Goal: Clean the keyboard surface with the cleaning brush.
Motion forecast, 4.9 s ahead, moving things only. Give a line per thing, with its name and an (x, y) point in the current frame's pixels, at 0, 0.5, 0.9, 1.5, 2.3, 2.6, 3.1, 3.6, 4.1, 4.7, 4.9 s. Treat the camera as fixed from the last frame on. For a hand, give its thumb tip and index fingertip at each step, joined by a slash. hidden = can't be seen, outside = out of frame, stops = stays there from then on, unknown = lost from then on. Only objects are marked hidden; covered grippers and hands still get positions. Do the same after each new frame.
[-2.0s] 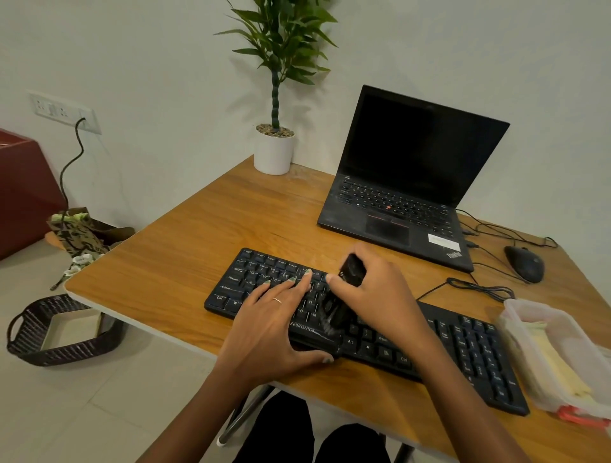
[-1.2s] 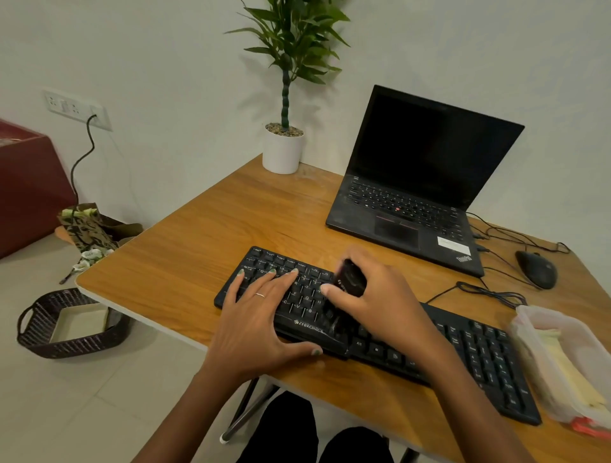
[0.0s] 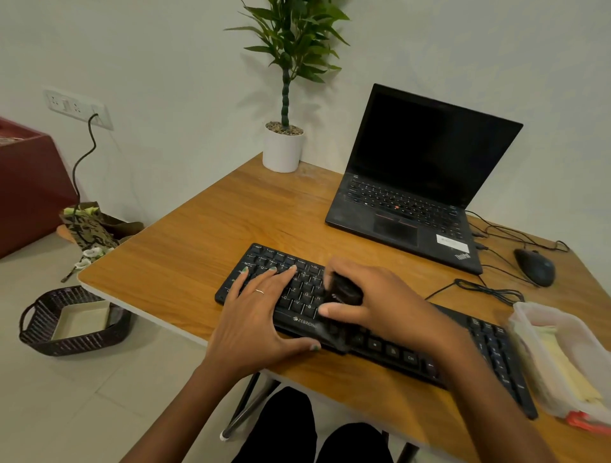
black cleaning brush: (344, 295) (336, 297) (289, 290) (301, 278) (284, 269) (321, 271) (358, 272) (358, 263) (360, 268) (364, 249) (353, 260)
left hand: (325, 344)/(298, 264) (326, 341)/(290, 265) (316, 329)/(268, 239) (317, 334)/(268, 237) (318, 334)/(275, 242) (320, 334)/(274, 244) (323, 332)/(288, 257) (326, 336)/(297, 267) stops
right hand: (316, 306)/(327, 292) (310, 308)/(320, 291) (262, 294)/(269, 280) (273, 291)/(283, 273) (259, 273)/(271, 260) (295, 272)/(312, 262) (337, 261)/(355, 254) (345, 250)/(357, 243) (345, 251)/(358, 247) (352, 234)/(365, 230) (342, 242)/(353, 237)

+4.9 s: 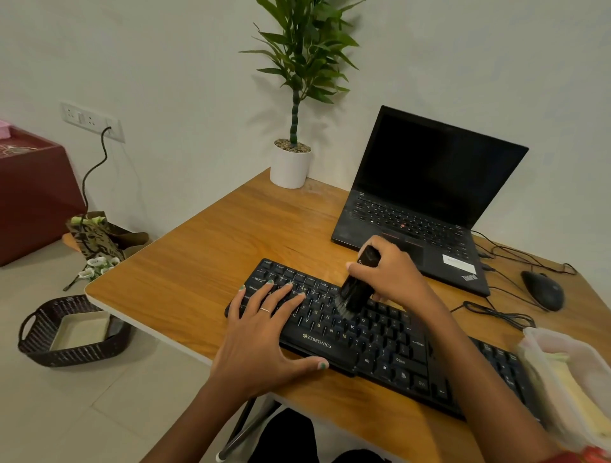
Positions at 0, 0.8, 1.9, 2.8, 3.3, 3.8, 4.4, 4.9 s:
black cleaning brush: (361, 280) (346, 274) (363, 278) (364, 282) (370, 276) (355, 276) (353, 270) (342, 265)
right hand: (349, 262)/(361, 257) (334, 260)/(345, 253) (348, 294)/(350, 249) (342, 286)/(359, 251) (344, 275)/(371, 243) (331, 276)/(353, 242) (338, 264)/(346, 247) (328, 256)/(336, 243)

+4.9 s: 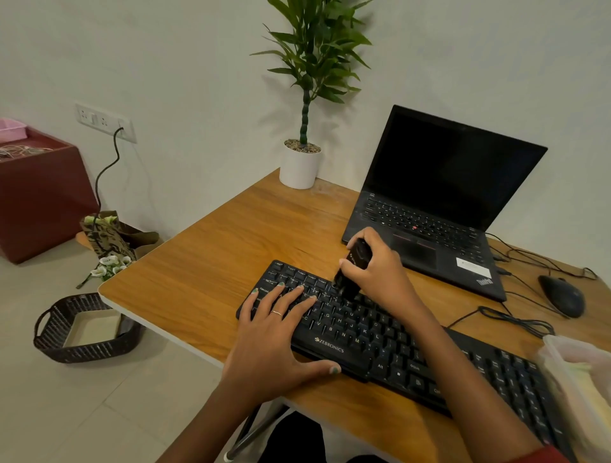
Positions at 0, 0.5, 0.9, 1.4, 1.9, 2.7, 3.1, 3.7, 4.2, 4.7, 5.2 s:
black cleaning brush: (354, 267) (356, 267) (370, 273) (366, 269) (346, 265) (349, 263) (346, 281) (345, 284) (351, 277) (349, 284) (333, 293)
right hand: (340, 258)/(348, 246) (344, 258)/(353, 245) (355, 263)/(361, 250) (353, 257)/(362, 247) (332, 258)/(340, 245) (336, 253)/(347, 241) (331, 268)/(340, 258) (327, 275)/(336, 265) (335, 265)/(347, 256) (332, 270)/(343, 259) (314, 280)/(323, 270)

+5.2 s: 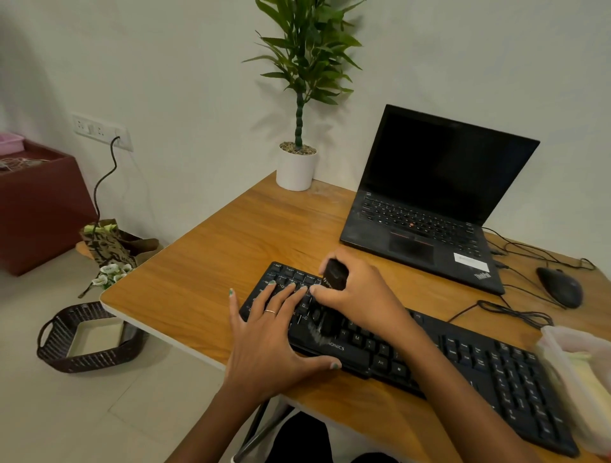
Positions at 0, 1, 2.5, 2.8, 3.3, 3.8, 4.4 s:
black cleaning brush: (332, 293) (334, 278) (345, 279) (344, 272) (335, 284) (346, 268) (347, 268)
right hand: (312, 281)/(321, 270) (315, 270)/(324, 257) (329, 265)/(339, 255) (328, 263)/(336, 252) (317, 272)/(326, 260) (332, 256)/(342, 245) (332, 257)/(341, 246)

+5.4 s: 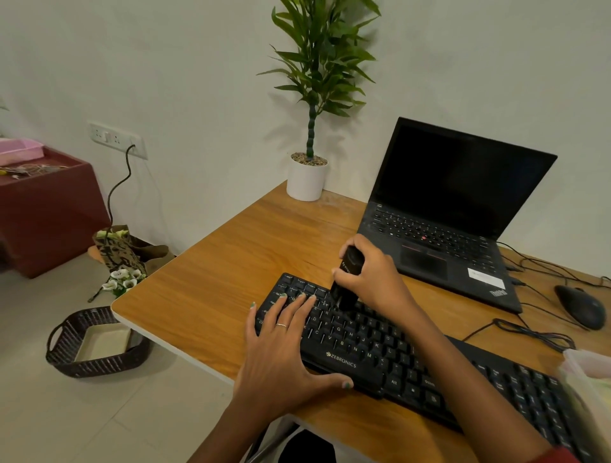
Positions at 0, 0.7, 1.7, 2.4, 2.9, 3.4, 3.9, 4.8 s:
black cleaning brush: (348, 276) (344, 270) (337, 277) (341, 279) (329, 295) (336, 284) (335, 288) (329, 288)
left hand: (359, 380)/(314, 289) (360, 381)/(316, 292) (360, 381)/(314, 292) (358, 379)/(304, 280) (353, 373)/(298, 278) (346, 374)/(297, 278) (335, 369)/(296, 281) (332, 365)/(290, 275)
right hand: (333, 268)/(342, 256) (329, 264)/(337, 252) (322, 268)/(330, 257) (325, 268)/(334, 259) (310, 285)/(320, 274) (318, 273)/(329, 263) (316, 277)/(327, 266) (310, 277)/(320, 266)

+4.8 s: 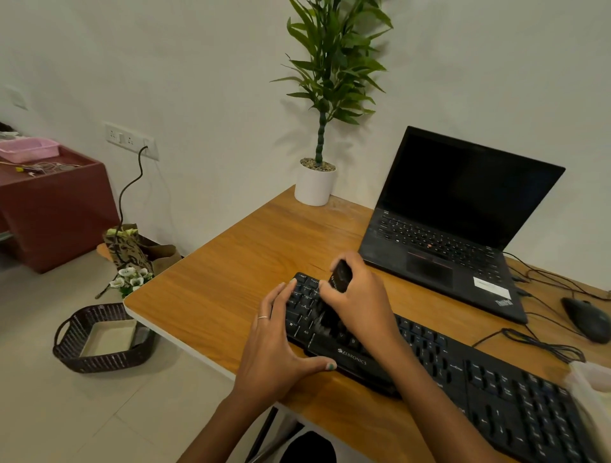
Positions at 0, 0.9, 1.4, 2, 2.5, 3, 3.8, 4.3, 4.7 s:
black cleaning brush: (336, 291) (341, 284) (331, 286) (335, 283) (333, 292) (359, 279) (352, 273) (350, 274) (348, 270)
right hand: (318, 279)/(327, 269) (323, 273)/(333, 263) (315, 274)/(325, 264) (319, 270)/(328, 261) (316, 285)/(324, 274) (347, 266)/(358, 258) (338, 261)/(346, 251) stops

